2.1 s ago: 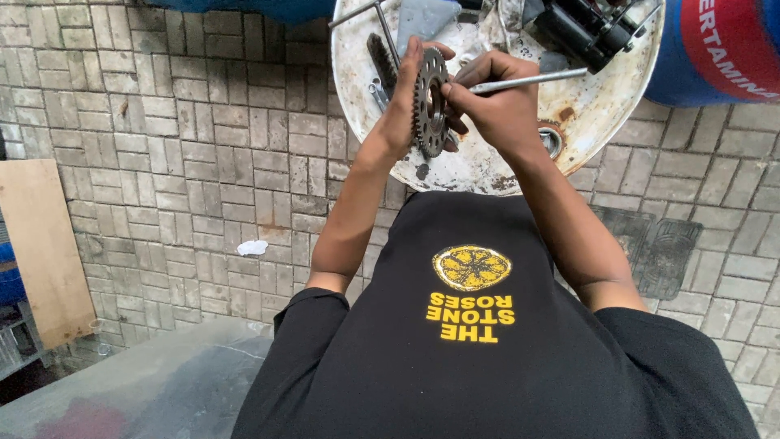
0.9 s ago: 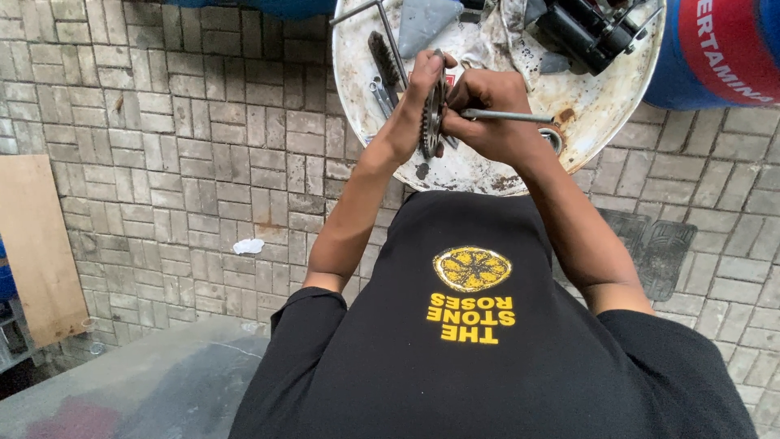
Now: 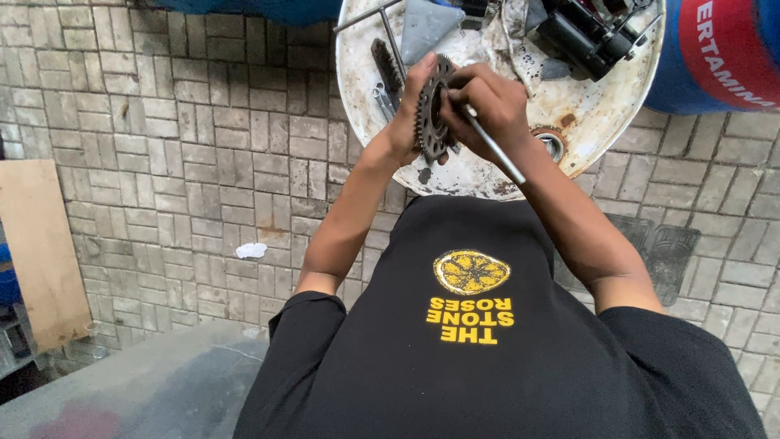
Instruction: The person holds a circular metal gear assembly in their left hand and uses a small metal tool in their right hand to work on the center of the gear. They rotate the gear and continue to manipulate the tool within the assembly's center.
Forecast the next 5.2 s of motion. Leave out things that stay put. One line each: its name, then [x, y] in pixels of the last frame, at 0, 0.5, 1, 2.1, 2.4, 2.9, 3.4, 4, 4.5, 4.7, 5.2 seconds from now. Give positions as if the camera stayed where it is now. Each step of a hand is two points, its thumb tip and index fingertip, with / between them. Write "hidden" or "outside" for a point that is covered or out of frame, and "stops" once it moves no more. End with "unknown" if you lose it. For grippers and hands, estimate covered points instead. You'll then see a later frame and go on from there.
round toothed metal gear: [433, 107] [434, 107] [436, 102] [439, 85] [431, 94] [430, 101] [423, 71] [442, 69] [525, 42] [554, 39] [591, 39]
slim metal rod tool: [487, 139] [485, 133] [508, 105] [507, 98] [495, 118] [493, 145] [509, 106] [511, 122] stops
stained white rag: [506, 41] [506, 41] [506, 41] [506, 41] [506, 41] [506, 41] [506, 41] [509, 59] [731, 4] outside outside
left hand: [427, 61]/[458, 101] [438, 63]/[461, 70] [443, 88]/[458, 63] [438, 103]/[457, 46] [427, 80]/[454, 51] [430, 70]/[460, 75] [418, 62]/[435, 12] [408, 55]/[466, 25] [513, 47]/outside [549, 31]/outside [594, 21]/outside
right hand: [446, 91]/[459, 101] [447, 95]/[462, 101] [451, 111]/[454, 116] [436, 107]/[457, 119] [447, 77]/[461, 91] [446, 86]/[463, 104] [479, 130]/[485, 134] [500, 65]/[513, 71] [552, 37]/[562, 32] [576, 32]/[576, 32] [589, 47]/[590, 50]

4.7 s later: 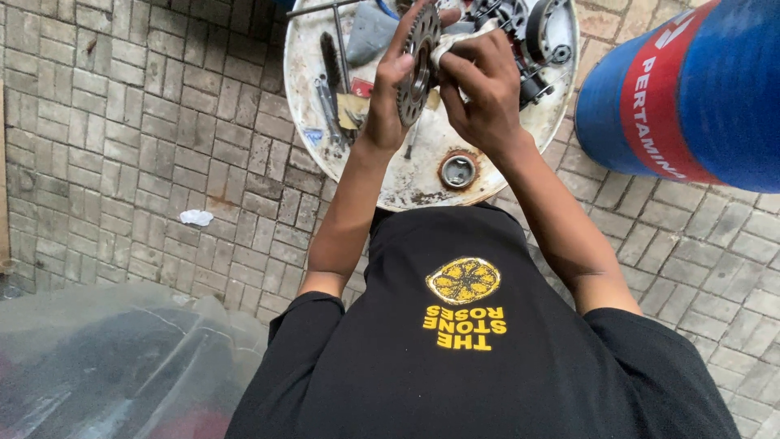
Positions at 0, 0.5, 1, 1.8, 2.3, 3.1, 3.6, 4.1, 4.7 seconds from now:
round toothed metal gear: [417, 66] [445, 71] [447, 52] [416, 72] [434, 76] [439, 80] [433, 90] [433, 61] [448, 51]
stained white rag: [456, 44] [498, 67] [511, 64] [508, 65] [501, 101] [505, 92] [508, 88] [504, 74] [537, 38]
left hand: [408, 59]/[436, 3] [440, 55]/[469, 1] [443, 63]/outside [402, 92]/[420, 4] [429, 92]/[440, 8] [433, 81]/[457, 17] [428, 59]/[457, 36] [443, 67]/outside [412, 34]/[407, 20]
right hand: [446, 64]/[444, 63] [461, 78]/[463, 81] [446, 98]/[443, 102] [489, 56]/[479, 62] [446, 92]/[446, 96] [449, 69]/[451, 71] [436, 73]/[444, 66] [439, 110]/[448, 115] [472, 78]/[476, 70]

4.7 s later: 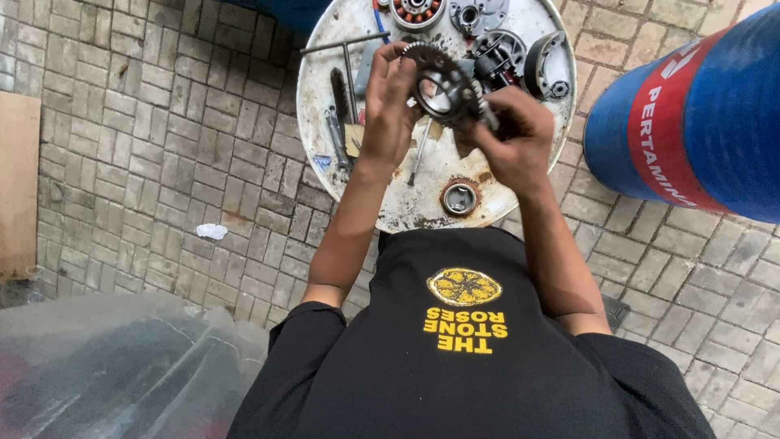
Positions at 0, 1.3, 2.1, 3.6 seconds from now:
round toothed metal gear: [444, 88] [425, 90] [430, 91] [430, 94]
stained white rag: [473, 129] [533, 51] [458, 139] [441, 140]
left hand: [410, 68]/[409, 53] [422, 121]/[435, 51] [426, 137]/[439, 44] [425, 144]/[438, 47]
right hand: [463, 117]/[467, 109] [519, 81]/[534, 74] [471, 115]/[459, 106] [437, 167]/[447, 126]

